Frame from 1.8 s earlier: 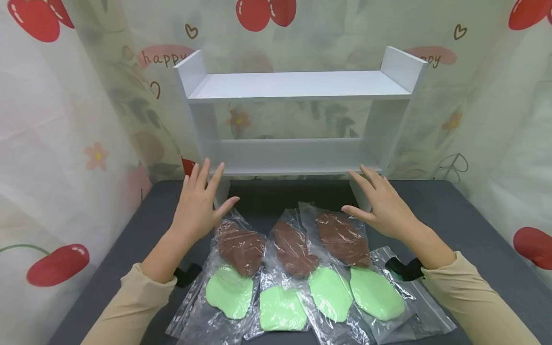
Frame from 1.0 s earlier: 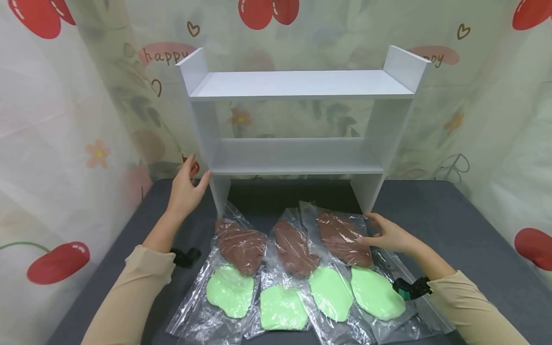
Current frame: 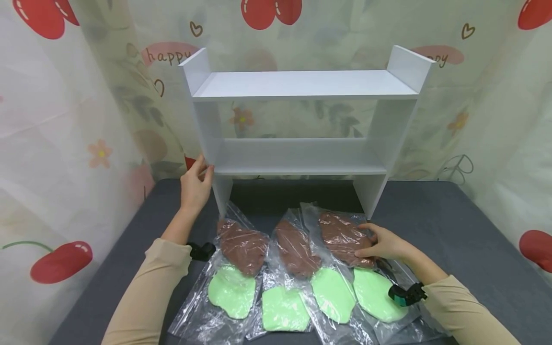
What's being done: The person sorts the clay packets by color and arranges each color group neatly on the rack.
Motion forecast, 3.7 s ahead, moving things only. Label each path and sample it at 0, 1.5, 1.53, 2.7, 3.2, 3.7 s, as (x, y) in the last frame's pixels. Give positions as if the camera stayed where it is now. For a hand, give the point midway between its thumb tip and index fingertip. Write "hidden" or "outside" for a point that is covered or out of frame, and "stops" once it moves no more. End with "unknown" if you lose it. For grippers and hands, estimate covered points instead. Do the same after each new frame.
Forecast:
brown clay packet: (346, 240) (334, 224) (333, 223) (306, 195) (297, 160) (285, 124)
right hand: (353, 237) (350, 218) (349, 217) (334, 191) (329, 160) (318, 126)

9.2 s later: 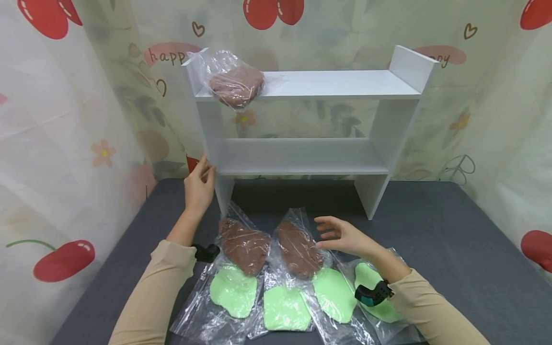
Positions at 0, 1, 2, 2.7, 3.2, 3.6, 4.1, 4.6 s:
brown clay packet: (299, 248) (298, 248) (300, 246) (303, 237) (303, 235) (303, 231) (305, 228) (309, 220)
right hand: (315, 230) (306, 242) (306, 235) (310, 229) (312, 227) (313, 225) (316, 221) (321, 216)

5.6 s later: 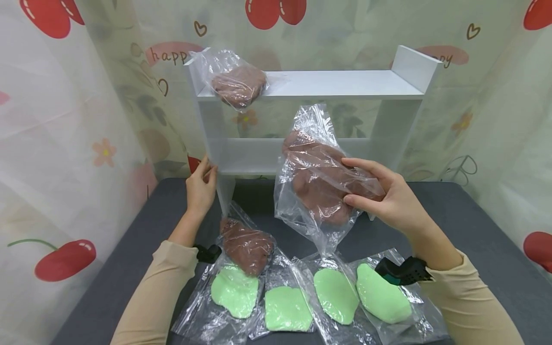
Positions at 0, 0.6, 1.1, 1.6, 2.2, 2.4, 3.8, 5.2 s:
brown clay packet: (323, 179) (329, 141) (332, 108) (331, 87) (325, 76) (321, 71) (304, 76) (303, 77)
right hand: (341, 180) (349, 146) (354, 110) (350, 85) (341, 73) (338, 69) (317, 72) (333, 74)

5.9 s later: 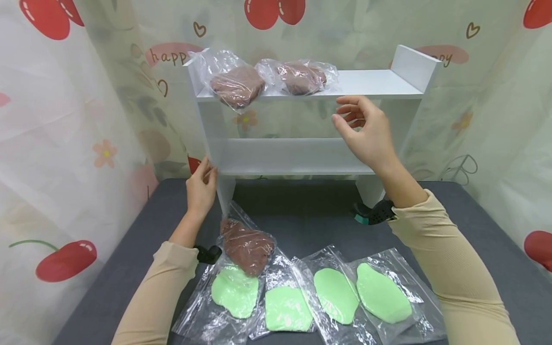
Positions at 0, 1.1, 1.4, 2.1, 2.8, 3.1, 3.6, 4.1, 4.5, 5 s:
brown clay packet: (248, 246) (248, 246) (248, 246) (248, 246) (246, 246) (246, 246) (245, 245) (245, 243) (250, 239) (255, 235)
right hand: (333, 112) (291, 198) (282, 214) (268, 228) (260, 234) (259, 235) (258, 236) (257, 230) (262, 225) (269, 220)

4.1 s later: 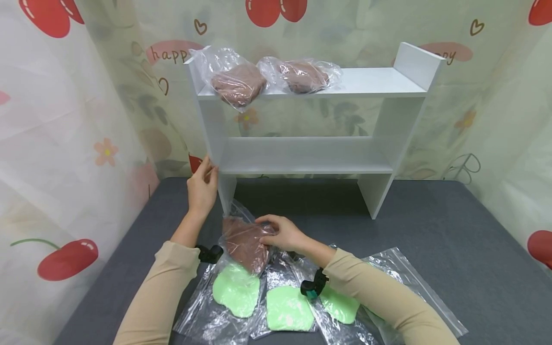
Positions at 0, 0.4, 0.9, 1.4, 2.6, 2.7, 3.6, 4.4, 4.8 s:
brown clay packet: (247, 242) (252, 238) (256, 234) (261, 232) (280, 216) (282, 215) (299, 204) (322, 162) (339, 132)
right hand: (258, 229) (264, 224) (271, 219) (276, 218) (302, 203) (304, 203) (322, 191) (352, 153) (372, 127)

